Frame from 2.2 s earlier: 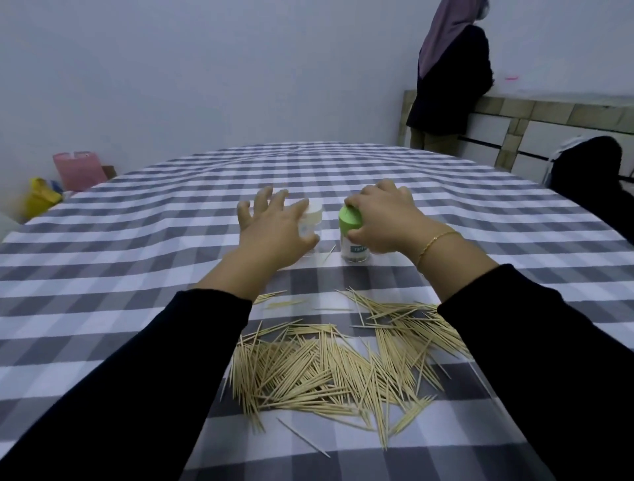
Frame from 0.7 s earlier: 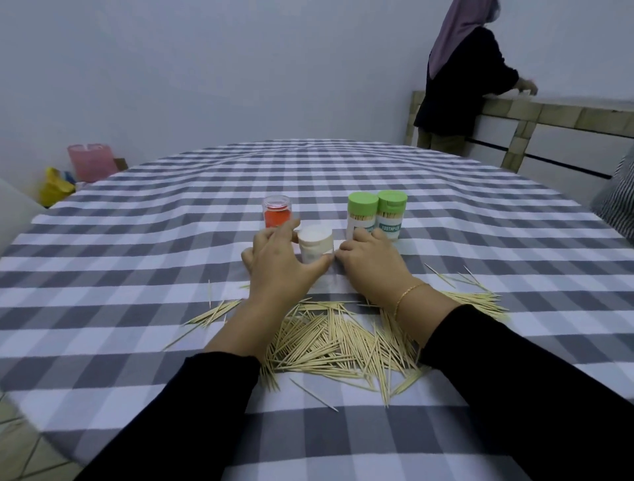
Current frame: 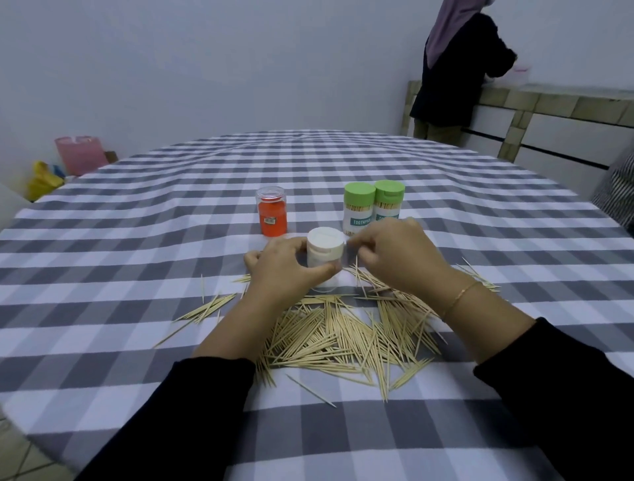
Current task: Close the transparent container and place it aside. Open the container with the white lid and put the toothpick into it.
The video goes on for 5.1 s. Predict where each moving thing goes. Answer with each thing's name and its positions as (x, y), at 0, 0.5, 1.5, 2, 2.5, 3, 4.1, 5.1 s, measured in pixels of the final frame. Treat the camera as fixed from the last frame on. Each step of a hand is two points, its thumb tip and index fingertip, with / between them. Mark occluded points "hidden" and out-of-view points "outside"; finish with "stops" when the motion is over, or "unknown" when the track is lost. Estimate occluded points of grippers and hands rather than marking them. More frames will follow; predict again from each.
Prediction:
clear plastic container: (325, 260) (329, 272) (330, 267) (318, 269) (324, 268) (325, 268) (325, 269) (334, 268)
white lid: (325, 239) (329, 250) (336, 214) (327, 235) stops
bunch of toothpicks: hidden hidden hidden hidden hidden (371, 282) (375, 252) (343, 234)
left hand: (341, 256)/(321, 243) (347, 267)/(333, 251) (346, 267)/(324, 247) (326, 273)/(317, 251) (339, 270)/(312, 248) (338, 269)/(312, 248) (339, 271)/(317, 238) (345, 272)/(324, 236)
right hand: (356, 238)/(339, 236) (298, 247)/(329, 249) (333, 225)/(315, 203) (320, 241)/(330, 229) (401, 266)/(397, 274) (368, 294)/(382, 286) (375, 250)/(372, 259) (342, 224)/(335, 224)

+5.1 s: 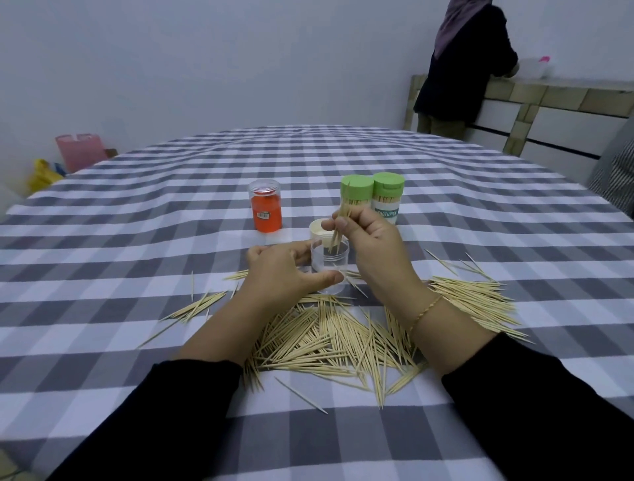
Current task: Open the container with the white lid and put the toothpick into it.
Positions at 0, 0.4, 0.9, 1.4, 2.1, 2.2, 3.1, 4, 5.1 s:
bunch of toothpicks: (338, 228) (330, 251) (329, 259) (331, 261) (331, 261) (331, 262) (331, 259) hidden hidden
bunch of toothpicks: hidden hidden (457, 287) (457, 287) (454, 284) (450, 283) (377, 221) (351, 215) (331, 258)
right hand: (337, 217)/(329, 218) (333, 232)/(328, 221) (355, 227)/(347, 224) (440, 267)/(436, 270) (456, 292)/(463, 288) (456, 287)/(460, 285) (373, 214)/(365, 213) (349, 211)/(340, 207) (375, 208)/(368, 218)

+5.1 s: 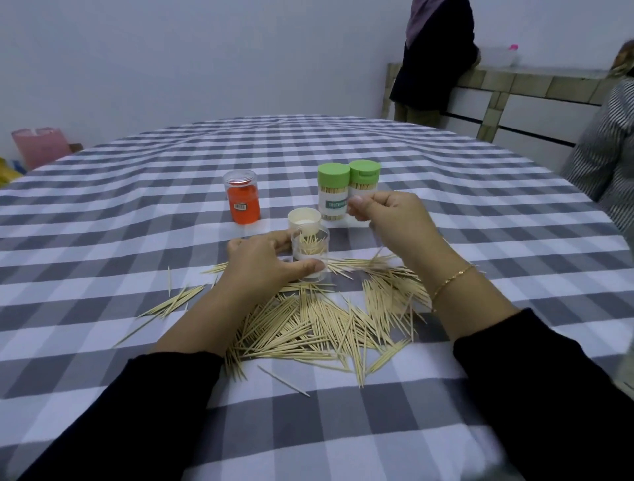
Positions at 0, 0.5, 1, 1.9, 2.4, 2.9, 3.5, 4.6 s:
bunch of toothpicks: hidden (444, 277) (429, 267) (361, 202) (355, 188) (318, 215) (313, 245) hidden
left hand: (329, 260)/(301, 228) (323, 260)/(301, 228) (329, 261)/(302, 227) (324, 256)/(302, 224) (326, 258)/(302, 225) (330, 257)/(315, 234) (328, 257)/(316, 235) (327, 259)/(305, 229)
right hand: (353, 196)/(346, 205) (436, 274)/(435, 269) (435, 267)/(435, 269) (357, 198)/(347, 206) (355, 178)/(345, 174) (314, 207)/(306, 204) (308, 214)/(307, 199) (446, 243)/(435, 243)

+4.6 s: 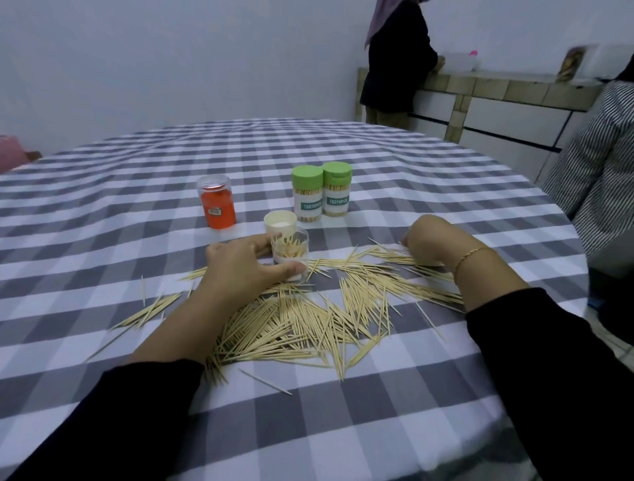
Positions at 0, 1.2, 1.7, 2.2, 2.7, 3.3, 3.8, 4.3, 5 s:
bunch of toothpicks: (416, 260) (383, 249) (353, 205) (311, 190) (291, 235) (287, 248) hidden hidden hidden
bunch of toothpicks: hidden hidden hidden hidden hidden (423, 267) (423, 268) (423, 269) (431, 286)
left hand: (303, 259)/(281, 230) (305, 258)/(286, 229) (305, 261)/(288, 233) (306, 259)/(293, 236) (305, 260)/(295, 235) (307, 260)/(298, 242) (307, 264)/(288, 234) stops
right hand: (416, 238)/(406, 239) (393, 252)/(386, 248) (350, 201)/(340, 210) (309, 196)/(296, 201) (290, 224)/(282, 215) (290, 221)/(283, 209) (314, 208)/(306, 200) (418, 252)/(410, 258) (412, 292)/(410, 271)

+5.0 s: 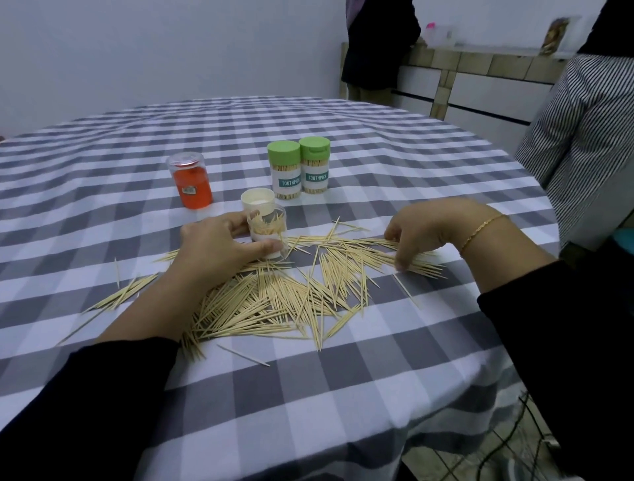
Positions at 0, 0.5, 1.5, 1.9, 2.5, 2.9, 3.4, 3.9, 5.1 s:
bunch of toothpicks: (406, 257) (381, 242) (337, 211) (313, 161) (269, 166) (260, 191) (255, 211) (257, 219) hidden
right hand: (391, 265)/(389, 245) (394, 233)/(390, 236) (361, 226)/(353, 221) (319, 163)/(309, 163) (280, 174)/(269, 171) (269, 194)/(259, 187) (277, 179)/(266, 183) (268, 193)/(254, 187) (409, 244)/(401, 248)

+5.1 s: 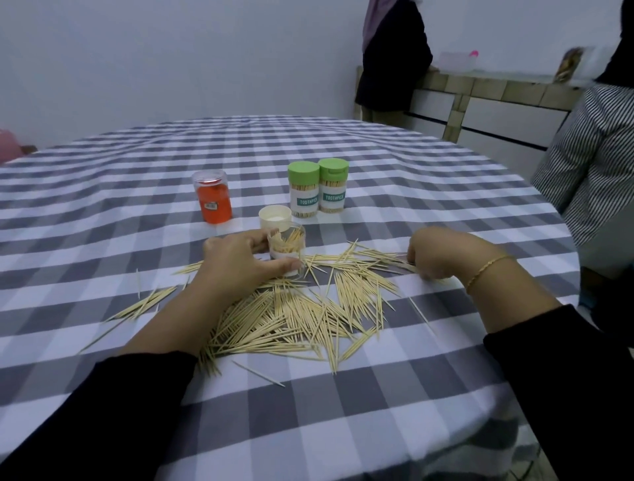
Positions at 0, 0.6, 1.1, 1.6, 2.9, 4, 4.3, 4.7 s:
bunch of toothpicks: (411, 266) (376, 257) (362, 271) (347, 272) (334, 211) (294, 209) (289, 225) (280, 240)
left hand: (302, 259)/(284, 230) (303, 257)/(284, 229) (301, 256)/(287, 230) (303, 257)/(287, 230) (304, 257)/(287, 229) (303, 257)/(290, 235) (303, 257)/(289, 236) (309, 257)/(293, 241)
right hand: (424, 268)/(415, 271) (365, 245)/(377, 257) (335, 283)/(370, 272) (345, 270)/(359, 275) (338, 201)/(328, 203) (299, 202)/(289, 201) (291, 212)/(286, 209) (287, 212)/(276, 194)

